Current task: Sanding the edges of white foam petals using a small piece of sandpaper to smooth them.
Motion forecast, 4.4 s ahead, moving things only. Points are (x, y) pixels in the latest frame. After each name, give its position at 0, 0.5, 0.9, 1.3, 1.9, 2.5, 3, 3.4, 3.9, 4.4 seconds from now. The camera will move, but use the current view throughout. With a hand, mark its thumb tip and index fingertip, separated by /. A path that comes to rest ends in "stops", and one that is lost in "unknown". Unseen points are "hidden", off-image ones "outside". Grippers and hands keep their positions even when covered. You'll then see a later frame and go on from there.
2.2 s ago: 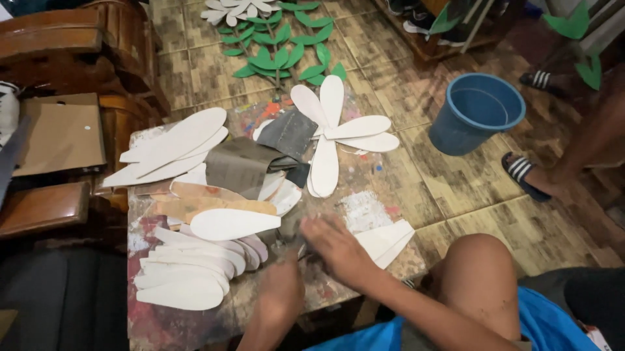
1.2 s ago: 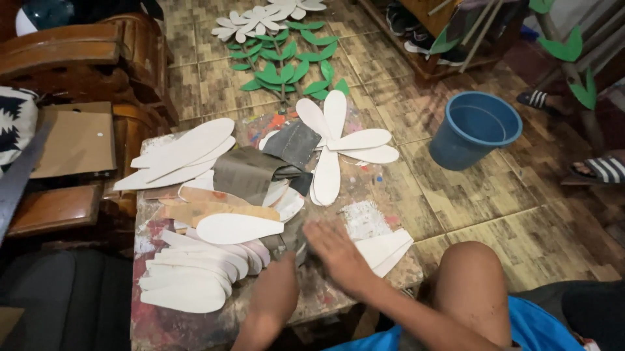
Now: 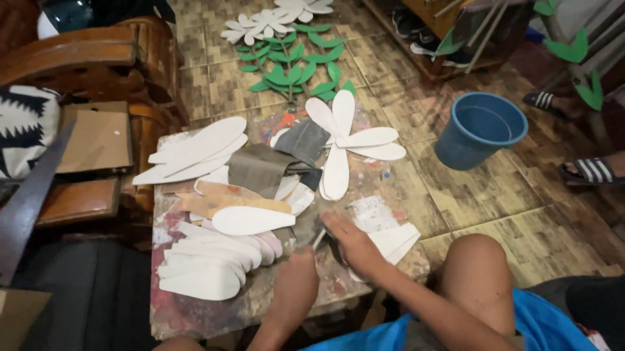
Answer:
white foam petal: (318, 240) (316, 234) (312, 235) (306, 238) (306, 249) (308, 241) (303, 245) (306, 235) (316, 226) (320, 226)
small folded black sandpaper: hidden hidden hidden hidden hidden (333, 228) (315, 238) (318, 238) (327, 233) (337, 227)
left hand: (309, 265)/(307, 264) (308, 260)/(306, 258) (299, 265)/(299, 257) (292, 263)/(290, 253) (297, 268)/(294, 257) (302, 259)/(302, 251) (304, 255)/(308, 239) (306, 245)/(307, 239) (319, 224)/(316, 234) (325, 219)/(323, 231)
right hand: (337, 242)/(320, 220) (335, 233)/(319, 214) (337, 233)/(323, 210) (327, 238)/(311, 215) (328, 244)/(311, 222) (339, 230)/(325, 211) (318, 252)/(313, 223) (322, 233)/(313, 213) (341, 220)/(325, 203) (340, 219)/(327, 203)

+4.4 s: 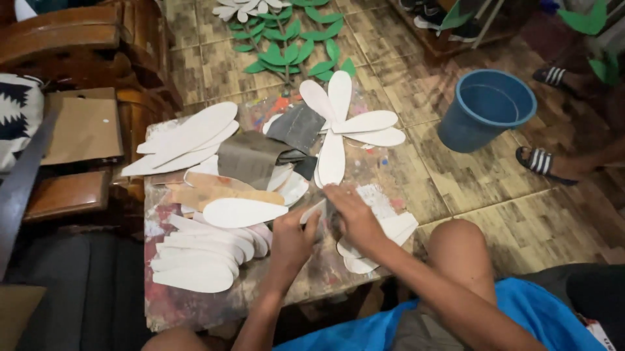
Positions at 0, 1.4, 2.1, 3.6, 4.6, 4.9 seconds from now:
white foam petal: (313, 214) (326, 214) (323, 219) (328, 210) (321, 212) (321, 214)
small folded black sandpaper: (331, 214) hidden hidden (342, 214) (344, 208) (350, 204)
left hand: (319, 206)/(316, 219) (333, 212)/(331, 225) (331, 218)/(328, 227) (334, 209)/(332, 222) (327, 215)/(321, 224) (322, 225)/(321, 224)
right hand: (335, 206)/(321, 189) (348, 213)/(329, 195) (339, 214)/(321, 199) (350, 210)/(334, 195) (349, 207)/(335, 196) (355, 208)/(343, 193)

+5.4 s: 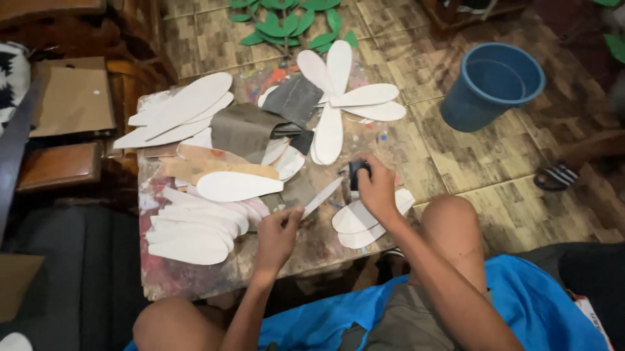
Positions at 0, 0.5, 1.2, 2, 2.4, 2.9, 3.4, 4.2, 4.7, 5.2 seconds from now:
white foam petal: (321, 198) (321, 197) (313, 216) (314, 218) (306, 201) (307, 204) (310, 203) (310, 205) stops
small folded black sandpaper: (358, 175) (355, 176) (356, 169) (350, 157) (348, 162) (351, 175) (336, 187) (330, 191) (326, 194) (328, 197)
left hand: (300, 209)/(305, 213) (301, 212)/(305, 214) (292, 225)/(306, 217) (305, 234)/(306, 230) (287, 226)/(294, 205) (290, 228)/(294, 209) (290, 224)/(296, 207) (294, 226)/(301, 207) stops
right hand: (362, 172)/(352, 158) (353, 173)/(348, 161) (351, 160)/(353, 154) (356, 162)/(359, 145) (351, 170)/(349, 162) (353, 180)/(344, 161) (342, 188)/(327, 171) (326, 195)/(320, 175) (332, 195)/(322, 178) (334, 193)/(322, 183)

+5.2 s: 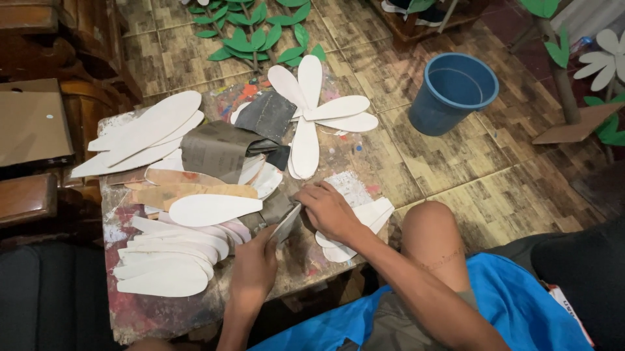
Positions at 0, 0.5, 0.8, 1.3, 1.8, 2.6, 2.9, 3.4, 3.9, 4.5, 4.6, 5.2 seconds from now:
white foam petal: (286, 224) (283, 227) (286, 223) (285, 224) (284, 227) (287, 226) (288, 226) (287, 228) (285, 233) (284, 237) (285, 234) (288, 230)
left hand: (272, 246)/(277, 227) (272, 244)/(277, 228) (272, 247)/(276, 228) (272, 247)/(277, 229) (271, 250)/(276, 232) (272, 252)/(278, 237) (274, 253)/(277, 237) (273, 256)/(278, 235) (273, 254)/(278, 241) (276, 257)/(280, 255) stops
right hand: (308, 207)/(296, 198) (306, 212)/(290, 203) (308, 211)/(293, 199) (309, 211)/(293, 199) (305, 210)/(289, 205) (306, 210)/(296, 196) (306, 211)/(297, 197) (302, 209)/(298, 201) (297, 206)/(286, 207) (280, 219)/(279, 215) (290, 216)/(281, 211) (296, 211)/(285, 199)

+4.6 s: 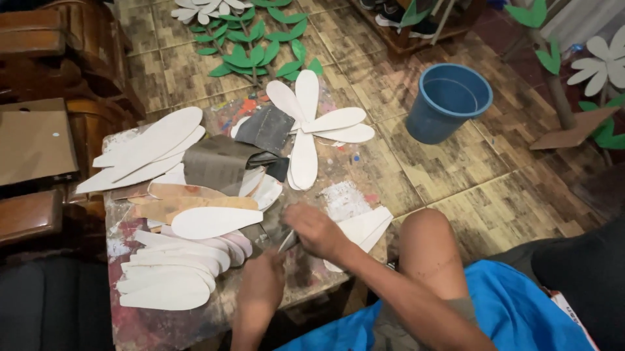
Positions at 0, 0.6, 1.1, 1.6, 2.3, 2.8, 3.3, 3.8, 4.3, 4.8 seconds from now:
white foam petal: (286, 243) (289, 238) (286, 240) (285, 238) (290, 232) (289, 235) (295, 231) stops
small folded black sandpaper: hidden hidden hidden hidden (323, 196) (322, 208) (320, 221) (334, 213) (314, 217) (315, 217)
left hand: (277, 264)/(281, 262) (279, 264)/(281, 263) (279, 264)/(281, 264) (274, 266)/(275, 268) (273, 265)/(272, 258) (268, 267)/(270, 259) (277, 274)/(276, 253) (276, 275)/(275, 250) (278, 274)/(275, 250) (280, 271)/(280, 257)
right hand: (290, 224)/(282, 219) (296, 219)/(285, 208) (293, 226)/(283, 217) (300, 223)/(287, 213) (325, 200)/(313, 185) (315, 200)/(311, 198) (312, 218)/(309, 230) (328, 204)/(327, 213) (305, 221)/(311, 221) (300, 221)/(315, 217)

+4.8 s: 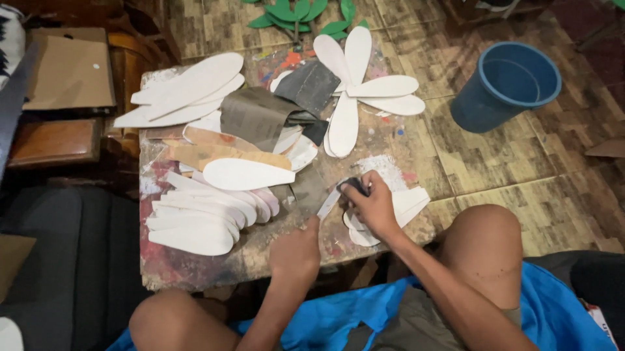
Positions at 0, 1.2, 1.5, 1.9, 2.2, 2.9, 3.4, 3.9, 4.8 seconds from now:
right hand: (337, 191)/(353, 189) (339, 194)/(359, 194) (339, 190)/(360, 190) (341, 184)/(348, 186) (343, 183)/(352, 186) stops

